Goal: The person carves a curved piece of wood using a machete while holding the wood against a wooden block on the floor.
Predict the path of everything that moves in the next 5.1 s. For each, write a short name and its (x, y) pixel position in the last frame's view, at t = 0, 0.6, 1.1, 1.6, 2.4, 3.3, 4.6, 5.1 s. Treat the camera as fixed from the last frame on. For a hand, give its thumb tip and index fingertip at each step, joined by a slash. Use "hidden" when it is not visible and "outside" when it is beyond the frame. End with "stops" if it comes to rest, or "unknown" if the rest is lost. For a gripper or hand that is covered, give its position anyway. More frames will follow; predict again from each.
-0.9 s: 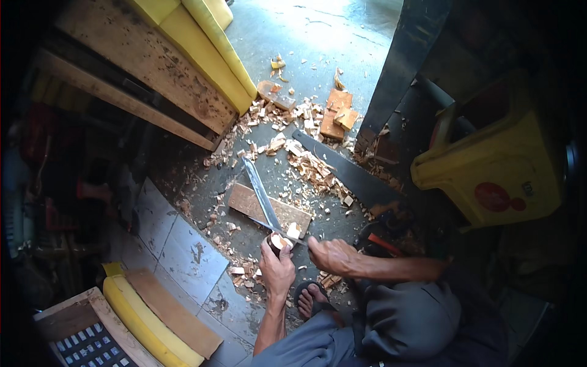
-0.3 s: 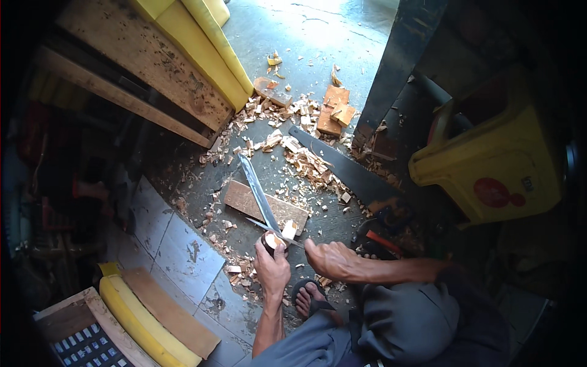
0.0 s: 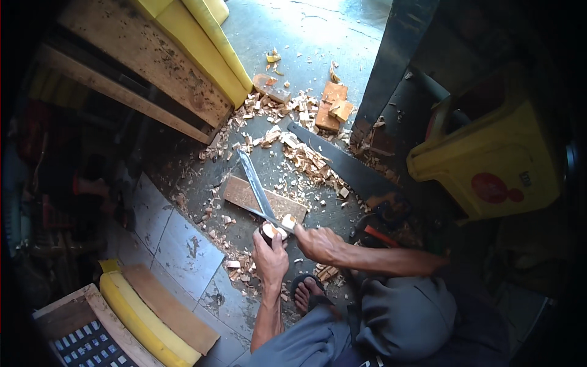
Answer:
curved wooden handle piece: (272, 232) (270, 234) (273, 231) (271, 235) (282, 244) (294, 252) (319, 225) (325, 222)
long machete blade: (256, 186) (256, 186) (256, 186) (256, 186) (256, 186) (256, 186) (260, 198) (247, 211)
knife with dark handle: (284, 228) (282, 227) (285, 225) (283, 228) (322, 211) (313, 205) stops
left hand: (275, 234)/(264, 227) (277, 233)/(266, 225) (275, 232)/(264, 225) (276, 234)/(266, 227) (267, 260)/(275, 252) (289, 262)/(297, 244) (277, 217)/(277, 219) (277, 222)/(277, 224)
right hand: (303, 241)/(305, 235) (300, 233)/(303, 229) (304, 239)/(306, 234) (300, 236)/(302, 230) (321, 216)/(332, 213) (301, 269)/(291, 250) (321, 237)/(319, 220) (332, 236)/(326, 216)

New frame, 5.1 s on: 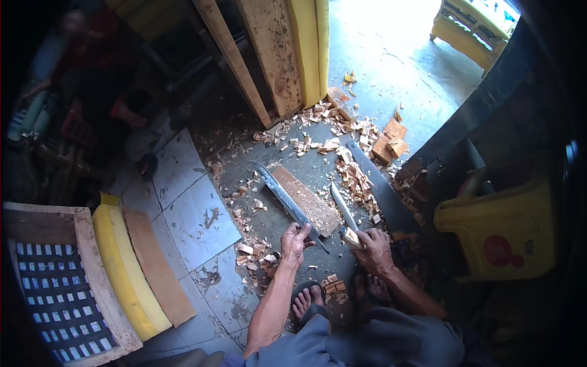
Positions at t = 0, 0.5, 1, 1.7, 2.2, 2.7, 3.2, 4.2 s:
curved wooden handle piece: (353, 239) (353, 241) (344, 245) (341, 252) stops
long machete blade: (287, 203) (285, 200) (265, 183) (298, 200) (299, 196) stops
left hand: (308, 224)/(307, 226) (311, 226)/(311, 225) (306, 216)/(305, 212) (318, 227)/(317, 224) (321, 227)/(321, 225) (323, 227)/(323, 227) stops
right hand: (354, 253)/(356, 233) (356, 254)/(359, 237) (337, 257)/(349, 241) (337, 270)/(345, 252) stops

